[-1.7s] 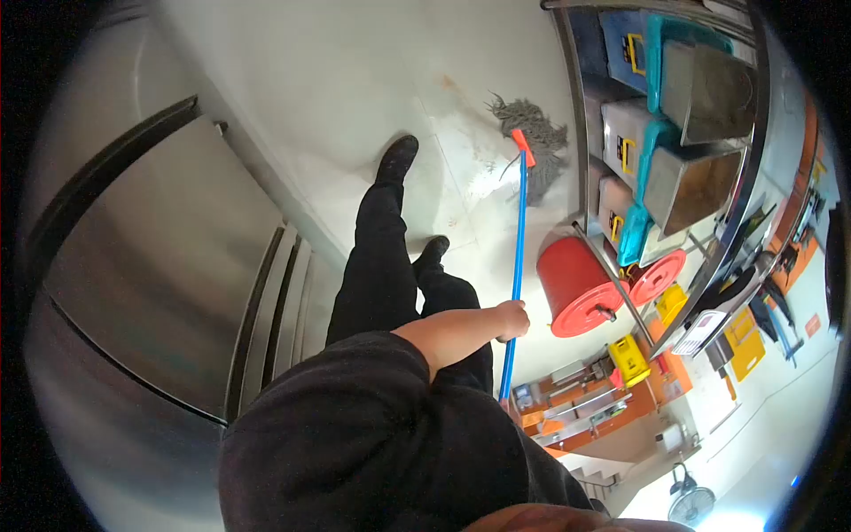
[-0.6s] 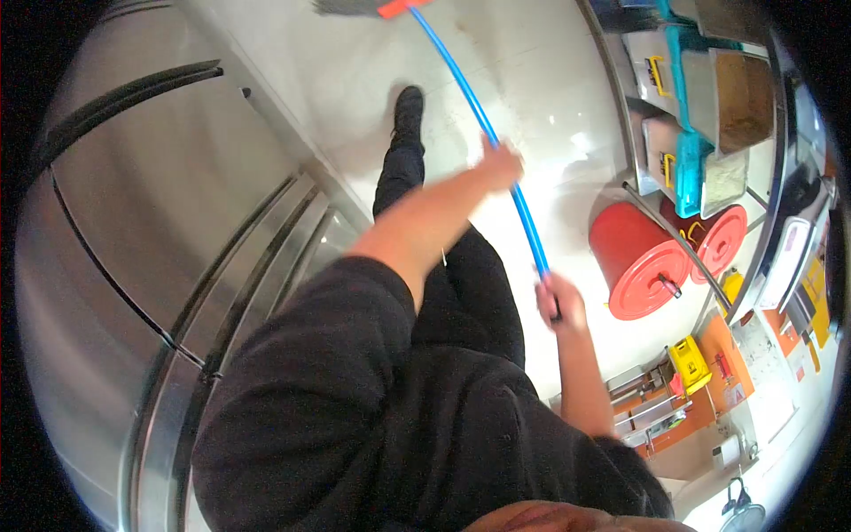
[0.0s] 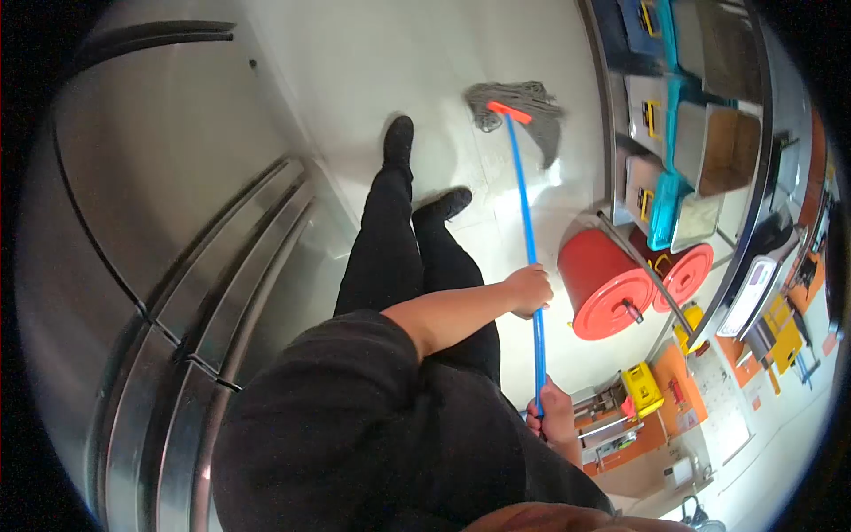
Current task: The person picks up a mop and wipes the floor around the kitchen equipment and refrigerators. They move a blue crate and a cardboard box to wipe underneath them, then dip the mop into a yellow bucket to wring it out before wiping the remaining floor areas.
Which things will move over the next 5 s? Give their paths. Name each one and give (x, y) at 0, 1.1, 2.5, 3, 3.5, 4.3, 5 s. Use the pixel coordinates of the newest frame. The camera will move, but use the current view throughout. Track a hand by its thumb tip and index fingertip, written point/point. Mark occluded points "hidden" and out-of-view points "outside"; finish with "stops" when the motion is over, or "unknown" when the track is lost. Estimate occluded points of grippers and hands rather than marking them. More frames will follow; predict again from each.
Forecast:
blue-handled string mop: (525, 219) (454, 150) (420, 272) (389, 201) (434, 213) (500, 245) (545, 325)
left hand: (542, 307)/(535, 302) (499, 267)/(499, 264) (448, 328)/(453, 327) (420, 235)/(417, 234) (445, 242)/(446, 238) (488, 286)/(503, 281) (530, 378)/(534, 381)
right hand: (545, 386)/(534, 382) (513, 362)/(520, 340) (492, 399)/(481, 395) (457, 329)/(441, 329) (477, 346)/(460, 345) (512, 363)/(502, 349) (537, 419)/(530, 411)

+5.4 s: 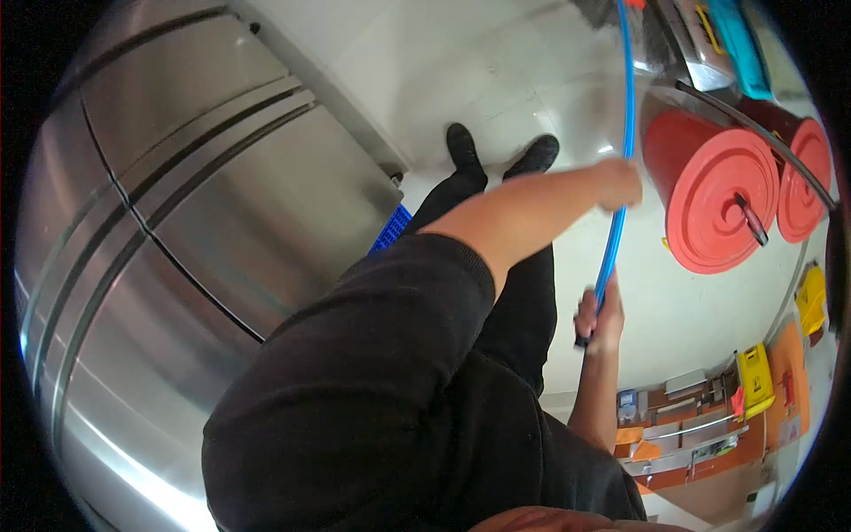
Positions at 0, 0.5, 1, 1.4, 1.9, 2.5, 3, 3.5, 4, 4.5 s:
blue-handled string mop: (629, 133) (392, 44) (389, 157) (540, 118) (437, 150) (543, 179) (634, 150) (492, 219) (445, 293) (578, 266)
left hand: (614, 200)/(619, 203) (426, 84)/(432, 81) (449, 211)/(446, 212) (564, 203)/(561, 207) (499, 237)/(495, 239) (594, 249)/(595, 251) (664, 223)/(663, 226) (543, 253)/(540, 254) (497, 323)/(492, 327) (615, 300)/(616, 301)
right hand: (616, 278)/(606, 261) (439, 122)/(439, 116) (474, 282)/(475, 289) (541, 302)/(514, 318) (496, 319)/(489, 351) (652, 350)/(634, 352) (680, 341)/(665, 357) (555, 369)/(537, 397) (514, 404)/(502, 399) (653, 391)/(641, 384)

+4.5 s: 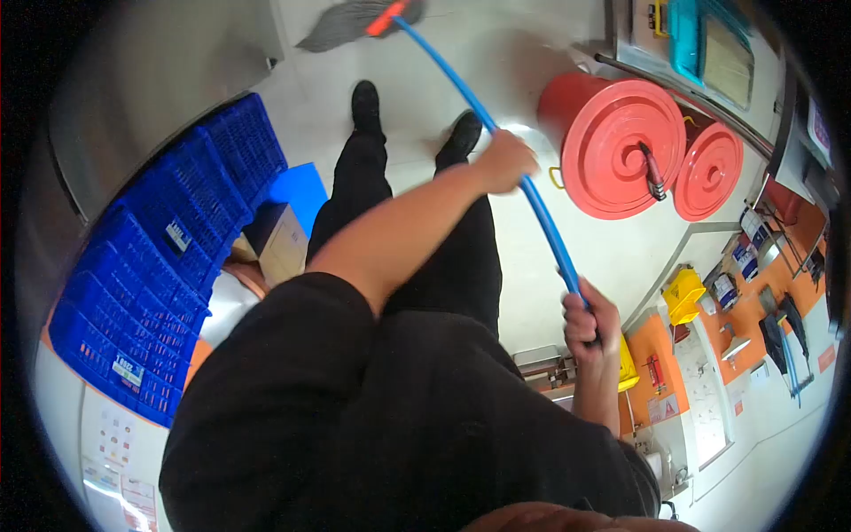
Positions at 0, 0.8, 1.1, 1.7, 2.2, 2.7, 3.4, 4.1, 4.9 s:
blue-handled string mop: (480, 110) (504, 123) (348, 155) (520, 184) (555, 221) (484, 202) (457, 245) (487, 239) (397, 232)
left hand: (515, 177)/(518, 175) (545, 191)/(544, 191) (417, 193)/(406, 191) (529, 244)/(533, 245) (538, 276)/(541, 279) (476, 250)/(478, 250) (460, 317)/(460, 318) (490, 288)/(491, 286) (429, 253)/(437, 251)
right hand: (585, 281)/(565, 273) (576, 306)/(554, 283) (456, 285)/(438, 278) (567, 335)/(548, 332) (557, 357)/(541, 353) (502, 332)/(486, 327) (475, 389)/(462, 395) (505, 369)/(500, 369) (477, 337)/(478, 320)

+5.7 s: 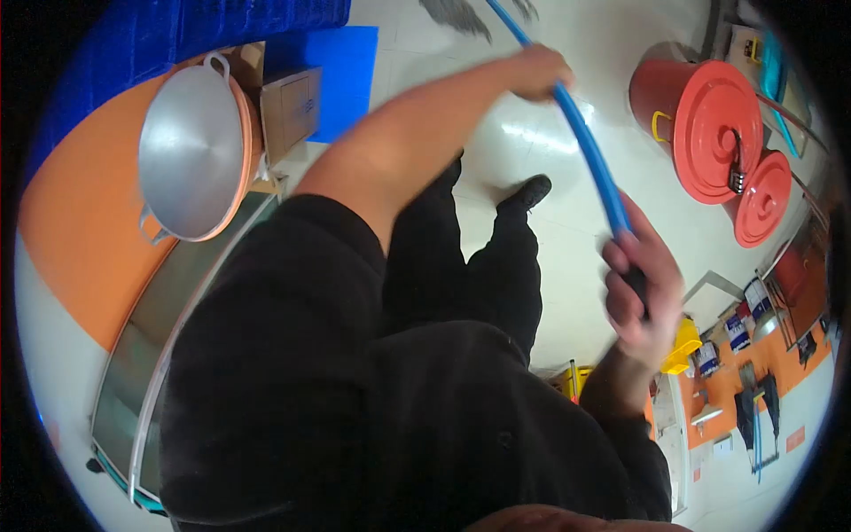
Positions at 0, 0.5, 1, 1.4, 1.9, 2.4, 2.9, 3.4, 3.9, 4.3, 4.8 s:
blue-handled string mop: (524, 40) (572, 181) (659, 266) (591, 254) (479, 175) (627, 289) (604, 275) (424, 201) (391, 296) (403, 283) (604, 304)
left hand: (547, 98)/(552, 93) (556, 219)/(560, 218) (634, 283)/(637, 281) (580, 298)/(577, 300) (487, 192)/(492, 190) (618, 326)/(619, 328) (607, 314)/(607, 315) (478, 209)/(476, 213) (437, 303)/(431, 305) (430, 270)/(432, 269) (608, 347)/(611, 349)
right hand: (626, 236)/(611, 197) (602, 327)/(597, 307) (616, 347)/(614, 351) (564, 392)/(550, 390) (553, 299)/(540, 300) (620, 412)/(610, 409) (596, 401)/(581, 396) (488, 322)/(481, 328) (457, 384)/(467, 391) (484, 327)/(487, 329) (615, 423)/(613, 418)

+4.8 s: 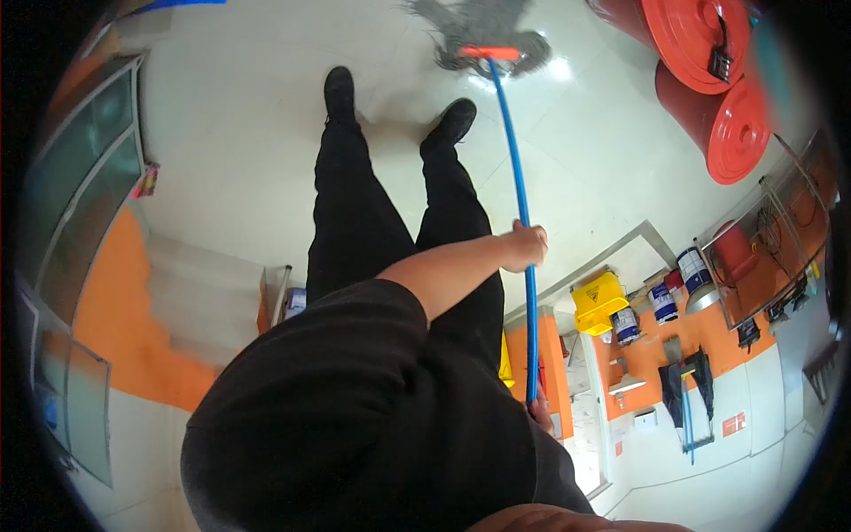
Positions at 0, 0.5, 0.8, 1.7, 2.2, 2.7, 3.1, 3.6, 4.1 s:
blue-handled string mop: (519, 180) (521, 106) (296, 83) (535, 242) (507, 217) (206, 169) (159, 200) (165, 196) (159, 200)
left hand: (524, 260)/(528, 264) (550, 185)/(550, 190) (363, 136)/(358, 136) (526, 288)/(526, 291) (510, 279)/(512, 278) (253, 160)/(253, 157) (195, 186)/(193, 181) (180, 171)/(180, 170) (191, 184)/(190, 184)
right hand: (541, 396)/(535, 385) (540, 375)/(529, 353) (400, 339)/(413, 306) (516, 397)/(500, 396) (495, 380)/(484, 392) (284, 263)/(289, 245) (206, 238)/(213, 227) (184, 236)/(187, 238) (201, 249)/(206, 246)

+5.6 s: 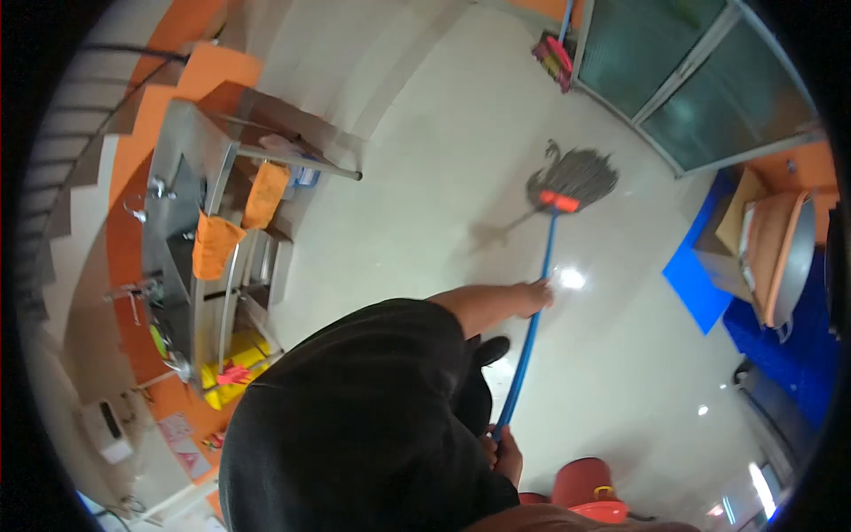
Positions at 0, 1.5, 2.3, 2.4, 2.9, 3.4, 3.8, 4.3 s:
blue-handled string mop: (547, 266) (405, 109) (423, 53) (385, 42) (205, 75) (172, 97) (270, 121) (286, 125)
left hand: (533, 308)/(547, 305) (309, 239)/(313, 235) (310, 293)/(315, 293) (301, 272)/(306, 271) (273, 213)/(279, 214) (292, 286)/(298, 285) (279, 293)/(287, 294) (287, 310)/(296, 310)
right hand: (510, 425)/(494, 428) (437, 220)/(450, 219) (430, 73)/(434, 78) (397, 58)/(403, 59) (200, 30)/(197, 52) (178, 91)/(177, 89) (278, 124)/(285, 122) (309, 128)/(323, 129)

